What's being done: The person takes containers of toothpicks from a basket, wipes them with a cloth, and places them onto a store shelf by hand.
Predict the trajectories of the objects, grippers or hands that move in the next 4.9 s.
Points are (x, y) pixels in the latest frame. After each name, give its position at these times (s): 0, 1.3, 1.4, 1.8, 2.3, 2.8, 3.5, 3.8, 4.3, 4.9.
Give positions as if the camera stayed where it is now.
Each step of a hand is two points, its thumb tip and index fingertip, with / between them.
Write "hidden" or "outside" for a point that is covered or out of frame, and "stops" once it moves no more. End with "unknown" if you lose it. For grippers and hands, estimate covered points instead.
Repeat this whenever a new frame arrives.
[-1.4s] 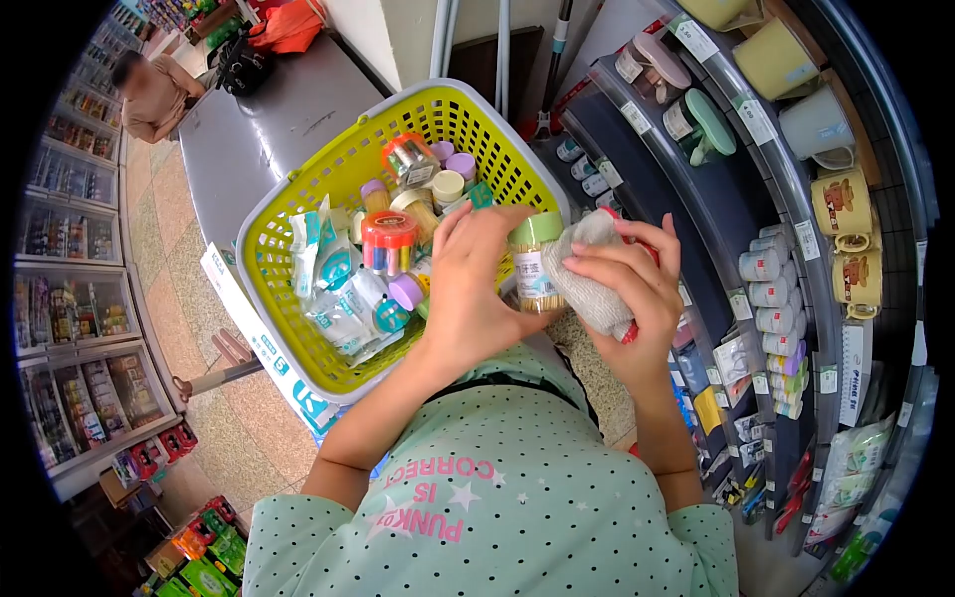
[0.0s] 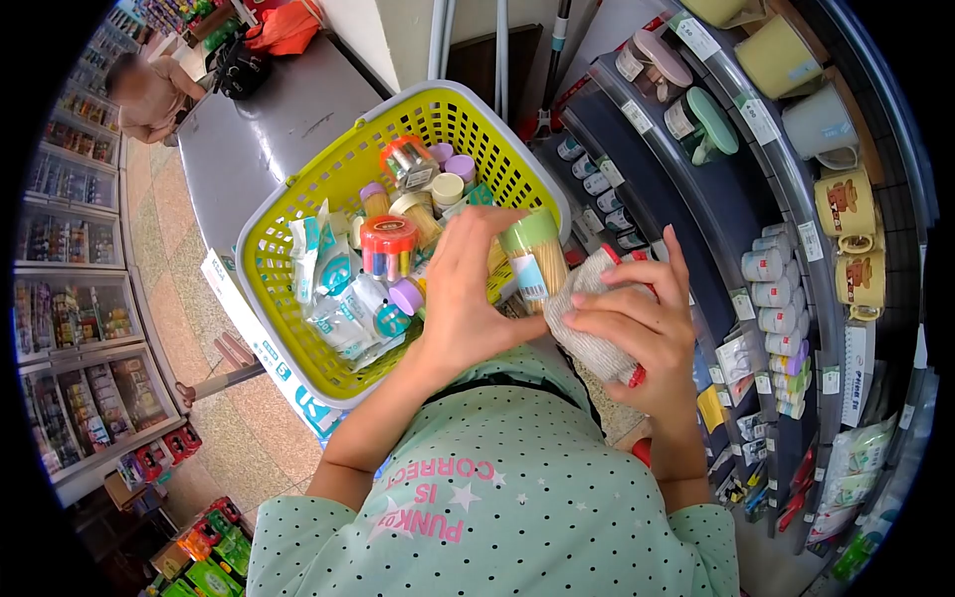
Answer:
toothpick jar with green lid: (536, 260) (533, 250) (533, 245) (530, 266) (519, 271) (518, 266) (508, 267) (510, 264) (534, 271) (533, 257)
gray cloth with red trim: (592, 318) (589, 315) (597, 315) (591, 270) (552, 273) (593, 292) (546, 282) (568, 312) (602, 278) (618, 302)
left hand: (535, 302)/(518, 217) (526, 297)/(517, 209) (527, 294)/(514, 198) (520, 309)/(530, 221) (525, 303)/(525, 223) (523, 299)/(516, 229) (510, 303)/(510, 226) (513, 303)/(505, 224) (540, 334)/(518, 215) (553, 281)/(505, 210)
right hand: (591, 352)/(572, 321) (594, 342)/(570, 314) (597, 338)/(580, 311) (581, 282)/(576, 253) (555, 292)/(538, 264) (588, 309)/(577, 281) (540, 294)/(531, 266) (560, 327)/(553, 300) (579, 289)/(579, 249) (599, 317)/(606, 277)

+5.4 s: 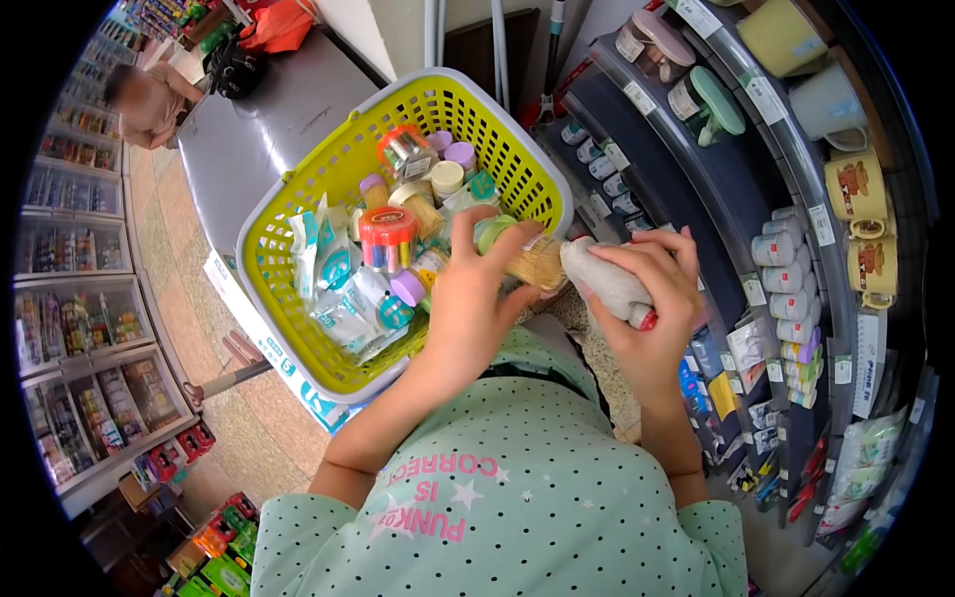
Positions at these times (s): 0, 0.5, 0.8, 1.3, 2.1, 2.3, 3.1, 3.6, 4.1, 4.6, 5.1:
toothpick jar with green lid: (527, 257) (525, 258) (527, 259) (505, 254) (463, 238) (465, 238) (514, 231) (651, 251) (753, 303) (802, 375) (805, 405)
gray cloth with red trim: (607, 281) (575, 294) (591, 285) (560, 291) (541, 211) (546, 211) (552, 205) stops
left hand: (524, 297)/(533, 231) (510, 291)/(525, 227) (509, 292)/(525, 229) (496, 289)/(509, 222) (463, 273)/(459, 214) (468, 272)/(463, 213) (507, 272)/(525, 200) (667, 308)/(641, 244) (745, 350)/(757, 283) (770, 379)/(806, 351) (788, 418)/(802, 392)
right hand: (593, 291)/(599, 254) (577, 306)/(559, 278) (600, 303)/(577, 281) (566, 312)/(537, 284) (550, 227)/(541, 193) (557, 254)/(536, 219) (524, 288)/(555, 217) (612, 292)/(682, 293) (732, 372)/(785, 353) (793, 392)/(833, 369) (808, 411)/(823, 393)

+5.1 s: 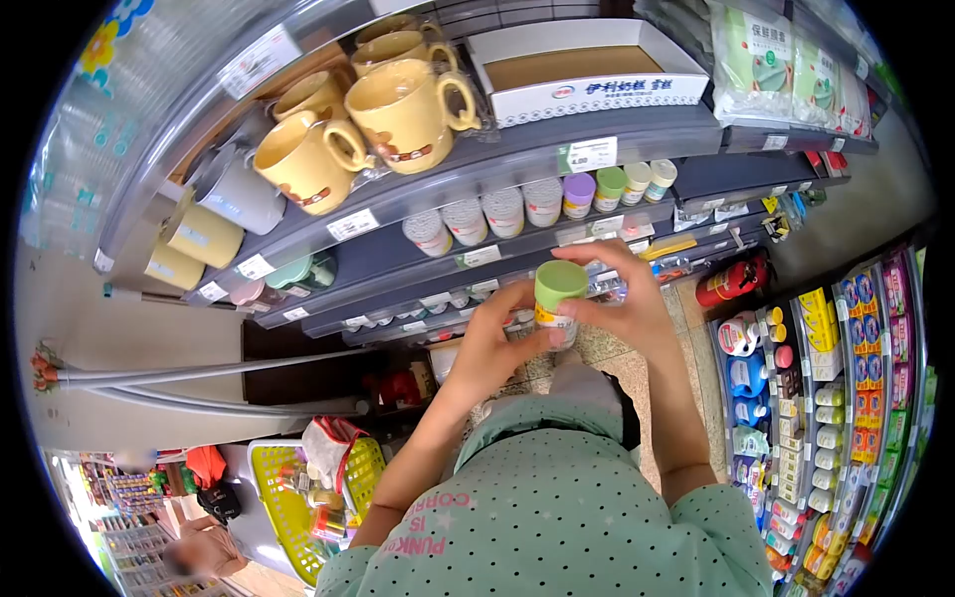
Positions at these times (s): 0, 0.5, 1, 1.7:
toothpick jar with green lid: (560, 301) (633, 263) (630, 207) (616, 193)
left hand: (561, 339)/(551, 288) (633, 302)/(617, 255) (647, 290)/(635, 248) (635, 264)/(619, 221)
right hand: (556, 312)/(558, 257) (639, 277)/(635, 239) (636, 220)/(630, 185) (623, 209)/(614, 172)

